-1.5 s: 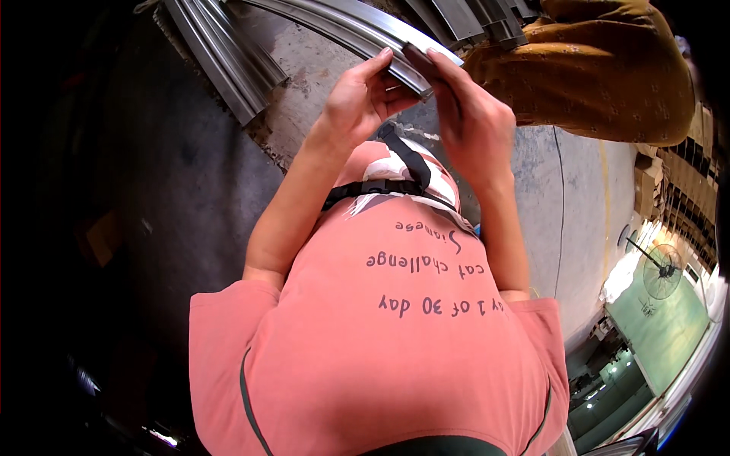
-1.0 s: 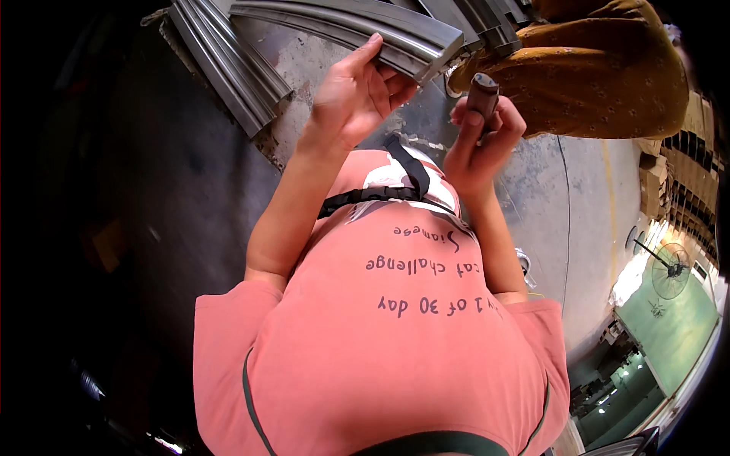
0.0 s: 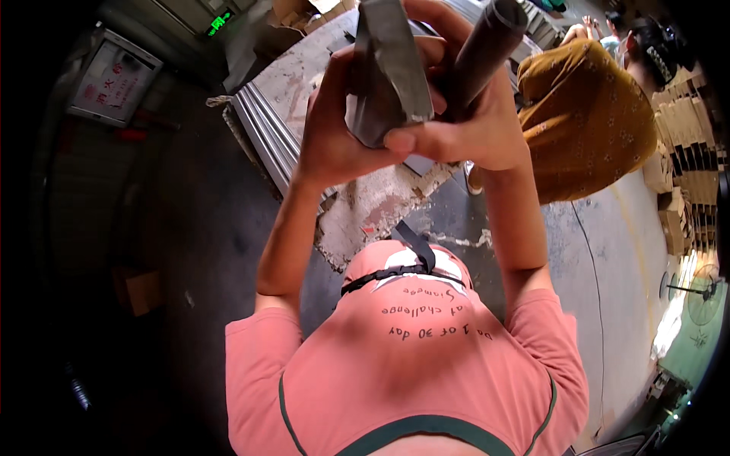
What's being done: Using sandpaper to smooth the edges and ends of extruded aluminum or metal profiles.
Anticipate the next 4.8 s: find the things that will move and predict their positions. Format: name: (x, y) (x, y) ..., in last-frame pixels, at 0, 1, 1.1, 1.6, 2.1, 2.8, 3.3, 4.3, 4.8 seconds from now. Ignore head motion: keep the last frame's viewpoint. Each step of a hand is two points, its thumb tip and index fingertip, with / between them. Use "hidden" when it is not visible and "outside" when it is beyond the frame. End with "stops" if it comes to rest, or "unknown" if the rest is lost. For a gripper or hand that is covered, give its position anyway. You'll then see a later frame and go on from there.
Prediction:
long curved metal profile: (386, 80) (365, 125) (370, 137) (418, 182) (436, 190) (430, 185) (427, 194) (432, 198) (423, 190)
rolled sandpaper tube: (484, 55) (435, 60) (407, 103) (478, 216) (502, 221) (496, 222) (471, 206) (485, 203) (460, 196)
left hand: (415, 147)/(376, 64) (415, 157)/(352, 111) (422, 174)/(360, 127) (445, 213)/(407, 158) (453, 218)/(424, 172) (457, 212)/(419, 176) (460, 217)/(421, 185) (453, 219)/(421, 179) (453, 209)/(417, 176)
right hand: (394, 151)/(388, 7) (453, 98)/(447, 42) (445, 135)/(417, 84) (497, 226)/(484, 193) (501, 234)/(514, 201) (492, 224)/(507, 210) (472, 214)/(485, 200) (497, 216)/(494, 197) (465, 209)/(467, 189)

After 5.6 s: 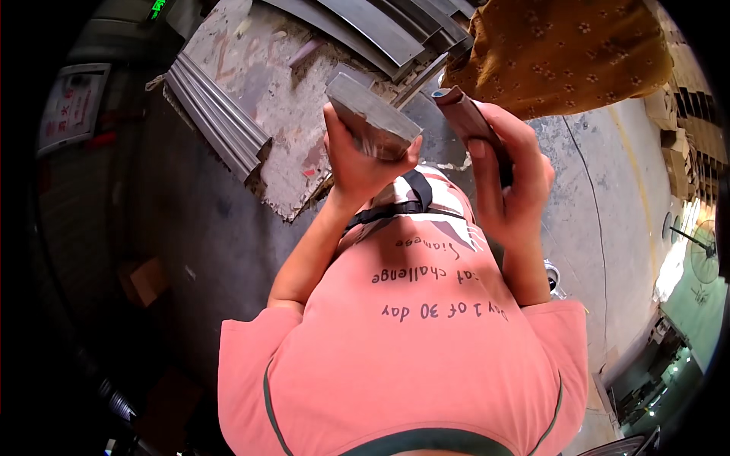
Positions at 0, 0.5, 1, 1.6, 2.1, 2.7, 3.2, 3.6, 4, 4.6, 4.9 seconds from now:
long curved metal profile: (373, 121) (386, 143) (370, 147) (360, 156) (361, 162) (364, 187) (358, 193) (363, 209) (369, 206) (380, 207) (388, 216)
rolled sandpaper tube: (468, 123) (416, 128) (413, 137) (433, 97) (396, 89) (379, 115) (372, 126) (359, 145) (372, 123) (387, 120) (376, 170)
left hand: (418, 141)/(356, 98) (415, 168)/(380, 116) (393, 189)/(393, 115) (380, 204)/(389, 146) (377, 210)/(390, 149) (399, 198)/(394, 147) (368, 234)/(396, 166) (370, 246)/(401, 179) (364, 251)/(415, 184) (364, 253)/(420, 188) (367, 252)/(424, 185)
right hand: (473, 134)/(473, 103) (448, 141)/(429, 115) (431, 147)/(416, 118) (435, 119)/(426, 84) (409, 109)/(400, 85) (397, 130)/(378, 124) (393, 133)/(372, 141) (382, 144)/(365, 144) (398, 127)/(392, 118) (409, 119)/(416, 116) (398, 166)/(421, 161)

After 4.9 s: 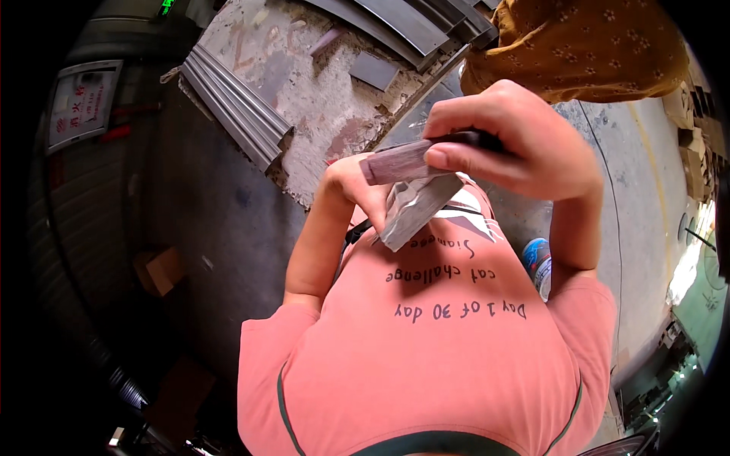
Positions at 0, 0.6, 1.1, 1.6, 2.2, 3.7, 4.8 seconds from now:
long curved metal profile: (417, 209) (433, 232) (449, 255) (453, 262) (476, 234) (468, 225) (471, 220)
rolled sandpaper tube: (411, 161) (499, 118) (529, 237) (528, 243) (480, 207) (462, 201) (497, 155)
left hand: (395, 245)/(454, 178) (413, 267)/(449, 211) (411, 269)/(476, 235) (412, 276)/(473, 241) (462, 255)/(484, 203) (455, 244)/(472, 191) (459, 245)/(479, 190)
right hand: (435, 158)/(457, 153) (495, 145)/(484, 138) (509, 256)/(492, 241) (511, 267)/(500, 228) (518, 223)/(497, 201) (499, 206)/(483, 192) (511, 159)/(505, 142)

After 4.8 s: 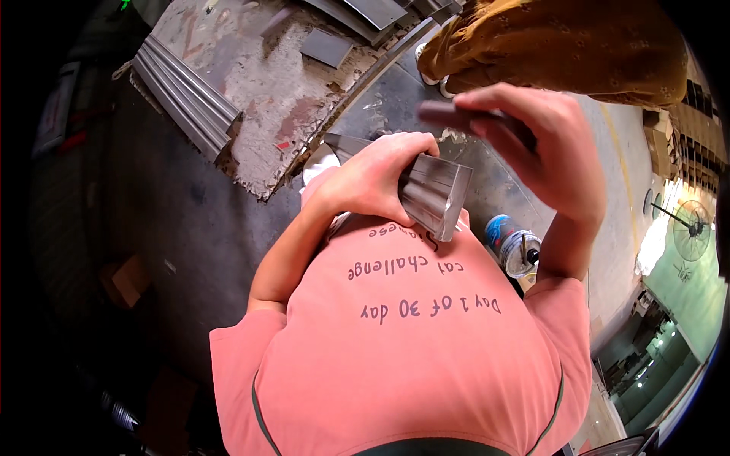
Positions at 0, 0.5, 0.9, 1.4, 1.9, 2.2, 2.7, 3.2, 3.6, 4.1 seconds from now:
long curved metal profile: (433, 194) (434, 216) (433, 220) (436, 215) (437, 208) (437, 203) (442, 217) (441, 204) (439, 203) (409, 163)
rolled sandpaper tube: (462, 119) (430, 188) (433, 187) (415, 180) (422, 158) (471, 147) (467, 179) (478, 131) (484, 122) (515, 121)
left hand: (422, 222)/(441, 161) (417, 231)/(451, 161) (413, 233)/(449, 164) (418, 235)/(449, 171) (420, 236)/(446, 177) (424, 222)/(441, 170) (419, 231)/(447, 177) (419, 227)/(447, 173) (421, 225)/(441, 173) (415, 204)/(412, 140)
right hand: (479, 122)/(471, 103) (449, 175)/(431, 171) (448, 177)/(430, 170) (430, 173)/(416, 165) (444, 153)/(427, 143) (482, 184)/(463, 151) (493, 192)/(484, 174) (473, 165)/(468, 154) (465, 144)/(466, 145) (484, 147)/(482, 140)

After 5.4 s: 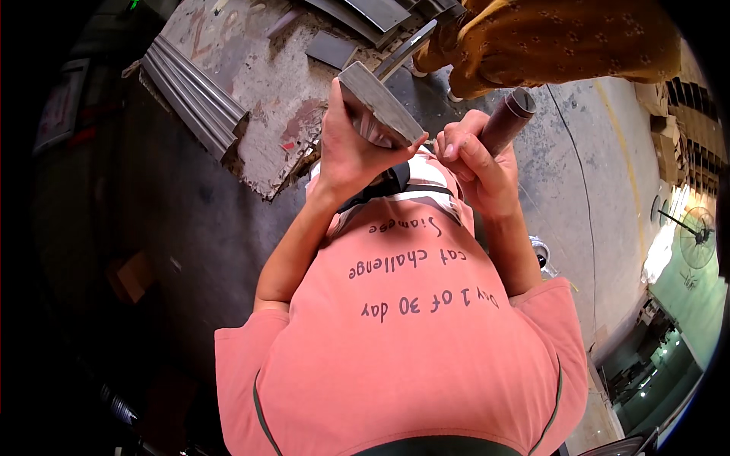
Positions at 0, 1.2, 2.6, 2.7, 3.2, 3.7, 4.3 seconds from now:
long curved metal profile: (380, 112) (380, 112) (416, 99) (423, 106) (407, 105) (382, 96) (370, 117)
rolled sandpaper tube: (505, 123) (492, 105) (470, 90) (467, 88) (458, 80) (426, 72) (398, 98)
left hand: (420, 140)/(368, 89) (415, 141)/(371, 98) (441, 150)/(399, 79) (448, 155)/(411, 80) (386, 166)/(357, 98) (380, 174)/(361, 158) (362, 194)/(349, 184)
right hand: (461, 145)/(450, 148) (453, 138)/(439, 136) (403, 157)/(452, 28) (408, 163)/(441, 30) (390, 182)/(425, 41) (367, 158)/(399, 38) (360, 179)/(372, 54)

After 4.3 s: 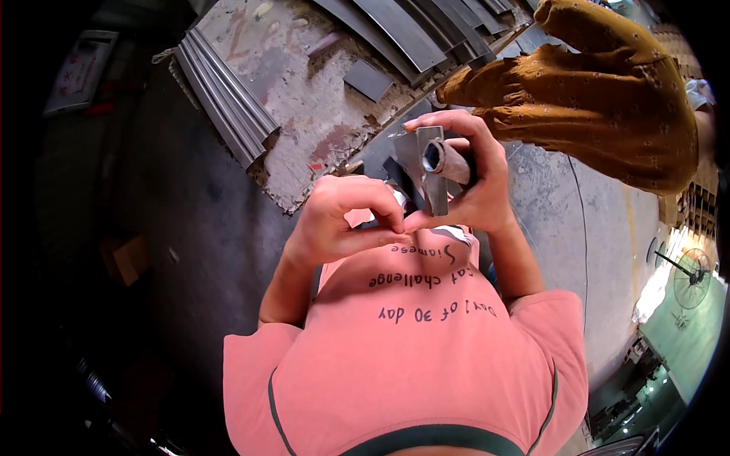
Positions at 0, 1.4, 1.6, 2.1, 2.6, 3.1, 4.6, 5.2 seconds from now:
long curved metal profile: (420, 171) (417, 130) (386, 139) (337, 146) (272, 177) (331, 191) (280, 195) (279, 196)
rolled sandpaper tube: (447, 162) (420, 163) (457, 142) (437, 81) (342, 97) stops
left hand: (400, 231)/(392, 222) (416, 159)/(405, 138) (413, 149)/(401, 125) (367, 141)/(353, 126) (297, 170)/(273, 142) (352, 191)/(330, 146) (302, 204)/(281, 159) (299, 207)/(281, 163)
right hand: (403, 220)/(429, 116) (420, 179)/(443, 160) (450, 157)/(466, 145) (440, 95)/(445, 88) (352, 92)/(351, 85) (321, 156)/(347, 158) (381, 183)/(381, 179) (446, 199)/(441, 201)

